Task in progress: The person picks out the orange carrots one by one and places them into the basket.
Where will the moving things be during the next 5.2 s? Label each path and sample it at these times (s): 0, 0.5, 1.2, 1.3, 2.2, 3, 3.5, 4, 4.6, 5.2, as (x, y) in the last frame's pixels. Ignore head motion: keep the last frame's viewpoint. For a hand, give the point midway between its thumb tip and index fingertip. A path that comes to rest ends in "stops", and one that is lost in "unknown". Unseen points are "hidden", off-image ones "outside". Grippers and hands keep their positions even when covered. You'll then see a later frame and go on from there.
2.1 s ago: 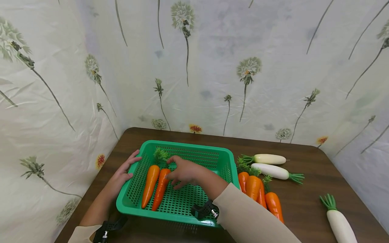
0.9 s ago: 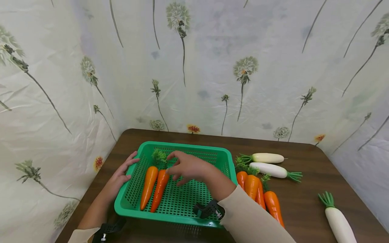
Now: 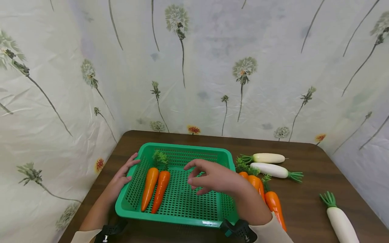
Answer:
dark orange carrot: (275, 207) (275, 207) (275, 207) (275, 207) (275, 207) (275, 207) (280, 220) (279, 218) (278, 218) (277, 214)
right hand: (194, 174) (212, 173) (242, 172) (244, 173) (263, 181) (269, 189) (270, 191) (272, 194) (273, 193) (273, 188)

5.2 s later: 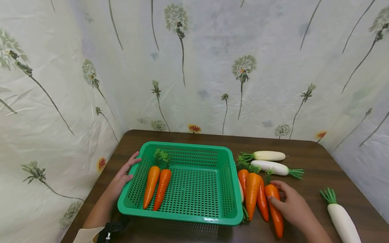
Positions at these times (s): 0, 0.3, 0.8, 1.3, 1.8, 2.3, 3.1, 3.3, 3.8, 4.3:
dark orange carrot: (275, 207) (274, 204) (268, 202) (261, 202) (254, 201) (247, 199) (234, 187) (230, 185) (223, 180) (219, 175)
right hand: (273, 186) (272, 183) (267, 180) (260, 179) (254, 178) (246, 176) (236, 165) (234, 163) (227, 159) (223, 154)

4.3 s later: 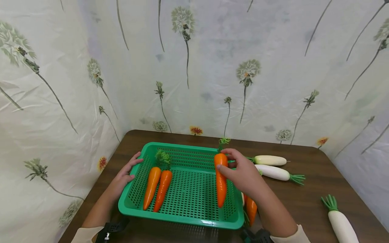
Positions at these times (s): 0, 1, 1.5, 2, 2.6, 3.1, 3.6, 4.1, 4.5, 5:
dark orange carrot: (221, 178) (206, 170) (199, 166) (192, 166) (186, 171) (183, 176) (181, 180) (181, 182) (180, 186) (180, 186)
right hand: (225, 157) (210, 151) (204, 149) (197, 150) (191, 155) (187, 160) (187, 164) (186, 166) (186, 169) (186, 170)

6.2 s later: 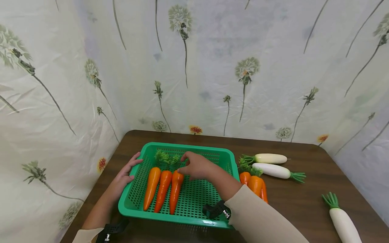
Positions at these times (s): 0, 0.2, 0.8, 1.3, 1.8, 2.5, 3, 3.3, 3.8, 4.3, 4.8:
light orange carrot: (255, 187) (255, 187) (255, 187) (255, 187) (255, 187) (255, 187) (255, 187) (255, 187) (255, 187) (260, 195) (261, 196)
right hand: (187, 165) (188, 163) (197, 164) (217, 168) (237, 167) (247, 171) (255, 172) (262, 173) (261, 178) (259, 179) (259, 179)

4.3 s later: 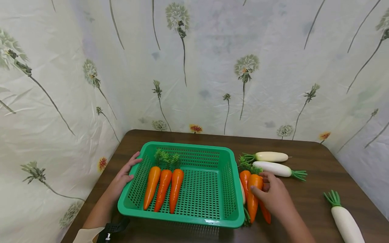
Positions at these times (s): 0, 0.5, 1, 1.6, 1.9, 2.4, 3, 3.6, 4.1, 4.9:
light orange carrot: (253, 195) (254, 195) (255, 196) (255, 196) (254, 196) (253, 196) (252, 196) (254, 192) (246, 193) (235, 192)
right hand: (260, 178) (259, 178) (259, 178) (259, 178) (258, 177) (258, 176) (257, 173) (259, 170) (251, 169) (238, 167)

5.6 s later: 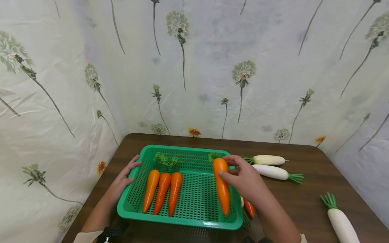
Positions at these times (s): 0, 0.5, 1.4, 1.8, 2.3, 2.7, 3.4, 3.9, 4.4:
light orange carrot: (222, 184) (216, 180) (203, 175) (196, 173) (188, 174) (188, 178) (188, 183) (187, 186) (187, 189)
right hand: (226, 164) (220, 160) (208, 157) (202, 157) (195, 159) (195, 162) (195, 168) (194, 170) (194, 173)

